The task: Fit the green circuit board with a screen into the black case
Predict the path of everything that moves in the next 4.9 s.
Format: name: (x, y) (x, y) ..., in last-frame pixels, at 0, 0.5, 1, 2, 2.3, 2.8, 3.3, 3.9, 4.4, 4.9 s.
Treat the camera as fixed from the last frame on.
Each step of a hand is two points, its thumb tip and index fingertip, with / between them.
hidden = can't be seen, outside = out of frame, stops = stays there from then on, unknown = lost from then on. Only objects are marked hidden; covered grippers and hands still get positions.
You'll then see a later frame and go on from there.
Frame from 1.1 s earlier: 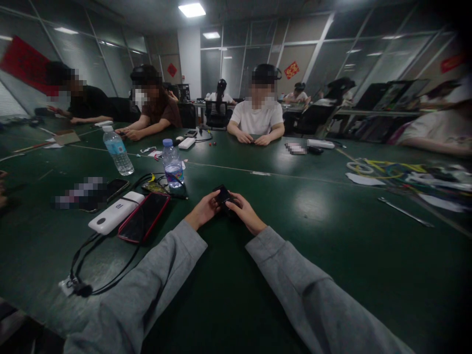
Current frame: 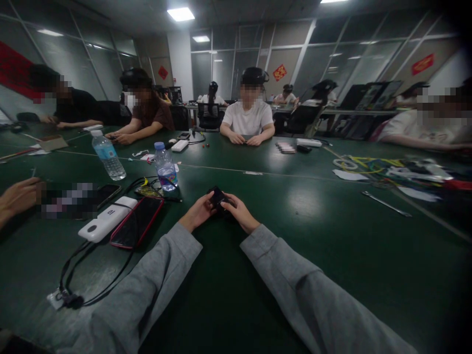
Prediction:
black plastic case: (218, 200) (218, 199) (220, 199) (255, 192) (254, 194) (254, 197) (253, 196) (250, 196) (252, 196) (224, 199)
left hand: (213, 193)/(216, 194) (213, 193)/(216, 194) (212, 193)/(216, 195) (209, 189)/(218, 192) (209, 189)/(218, 192) (209, 189)/(219, 193) (209, 189)/(219, 192) (207, 189)/(218, 192) (208, 190)/(218, 192) (205, 188)/(214, 194)
right hand: (221, 203)/(221, 193) (221, 202)/(221, 193) (220, 203)/(222, 193) (253, 198)/(262, 185) (251, 200)/(261, 186) (252, 200)/(260, 189) (252, 200)/(258, 190) (251, 202)/(256, 190) (251, 202)/(257, 190) (227, 208)/(230, 190)

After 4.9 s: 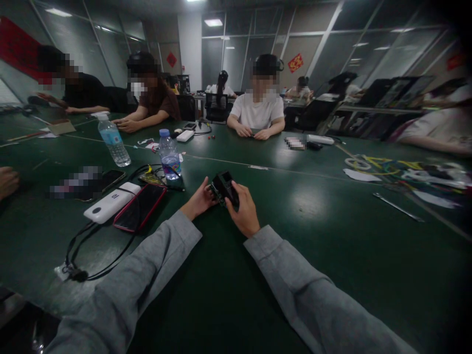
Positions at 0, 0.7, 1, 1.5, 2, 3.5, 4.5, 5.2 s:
left hand: (208, 178)/(216, 185) (216, 184)/(218, 185) (216, 185)/(220, 185) (216, 184)/(224, 182) (212, 178)/(220, 183) (229, 193)/(224, 182) (219, 185)/(222, 186) (219, 185)/(222, 186)
right hand: (229, 199)/(233, 181) (220, 204)/(225, 185) (225, 196)/(228, 187) (225, 199)/(227, 188) (228, 197)/(228, 187) (235, 192)/(235, 184) (230, 194)/(228, 187) (230, 195)/(228, 187)

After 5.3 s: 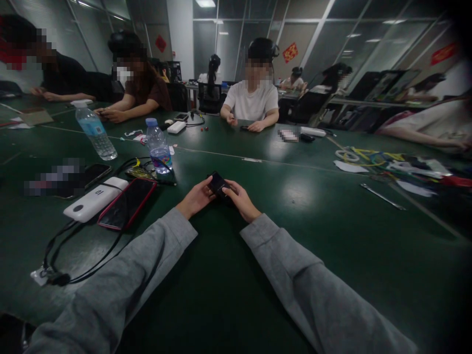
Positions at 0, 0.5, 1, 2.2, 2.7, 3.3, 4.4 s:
black plastic case: (218, 187) (219, 187) (220, 185) (249, 175) (245, 180) stops
left hand: (212, 178)/(215, 179) (209, 174)/(213, 179) (205, 171)/(212, 179) (210, 176)/(216, 176) stops
right hand: (223, 188)/(221, 180) (217, 196)/(222, 179) (220, 194)/(224, 180) (246, 181)/(255, 173) (244, 185)/(251, 174) (239, 184)/(239, 176) (243, 188)/(249, 175)

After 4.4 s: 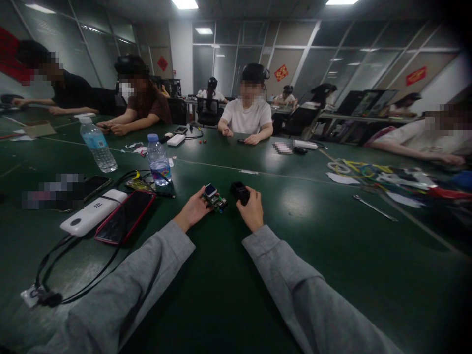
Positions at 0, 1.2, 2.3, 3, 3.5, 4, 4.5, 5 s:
black plastic case: (240, 193) (221, 196) (216, 200) (223, 195) (223, 196) (225, 196) (224, 196) (221, 199)
left hand: (206, 187)/(212, 188) (202, 185)/(209, 192) (210, 192)/(214, 189) (221, 200)/(214, 186) (221, 200)/(214, 187) (221, 201)/(215, 187) (221, 200)/(213, 186) (214, 191)/(215, 184)
right hand: (240, 200)/(246, 188) (222, 204)/(226, 189) (221, 201)/(221, 193) (227, 197)/(230, 191) (227, 199)/(228, 191) (227, 201)/(228, 191) (226, 200)/(227, 191) (223, 202)/(221, 193)

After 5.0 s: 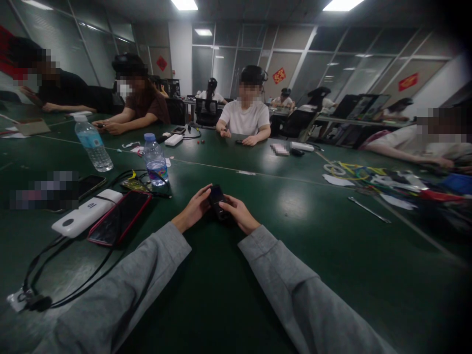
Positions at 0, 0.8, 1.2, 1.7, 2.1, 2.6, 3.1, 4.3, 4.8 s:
black plastic case: (218, 201) (217, 202) (216, 201) (216, 201) (219, 198) (237, 189) (216, 198) stops
left hand: (211, 192)/(212, 185) (211, 192)/(212, 187) (210, 192)/(212, 189) (205, 189)/(209, 191) (202, 186)/(209, 191) (203, 188)/(211, 191) (200, 185)/(208, 192) (209, 195)/(210, 192) (210, 194)/(211, 192)
right hand: (220, 204)/(218, 195) (218, 203)/(214, 196) (217, 203)/(215, 196) (212, 210)/(221, 190) (219, 206)/(226, 187) (234, 196)/(245, 184) (216, 208)/(222, 188) (217, 204)/(218, 194) (219, 203)/(221, 194)

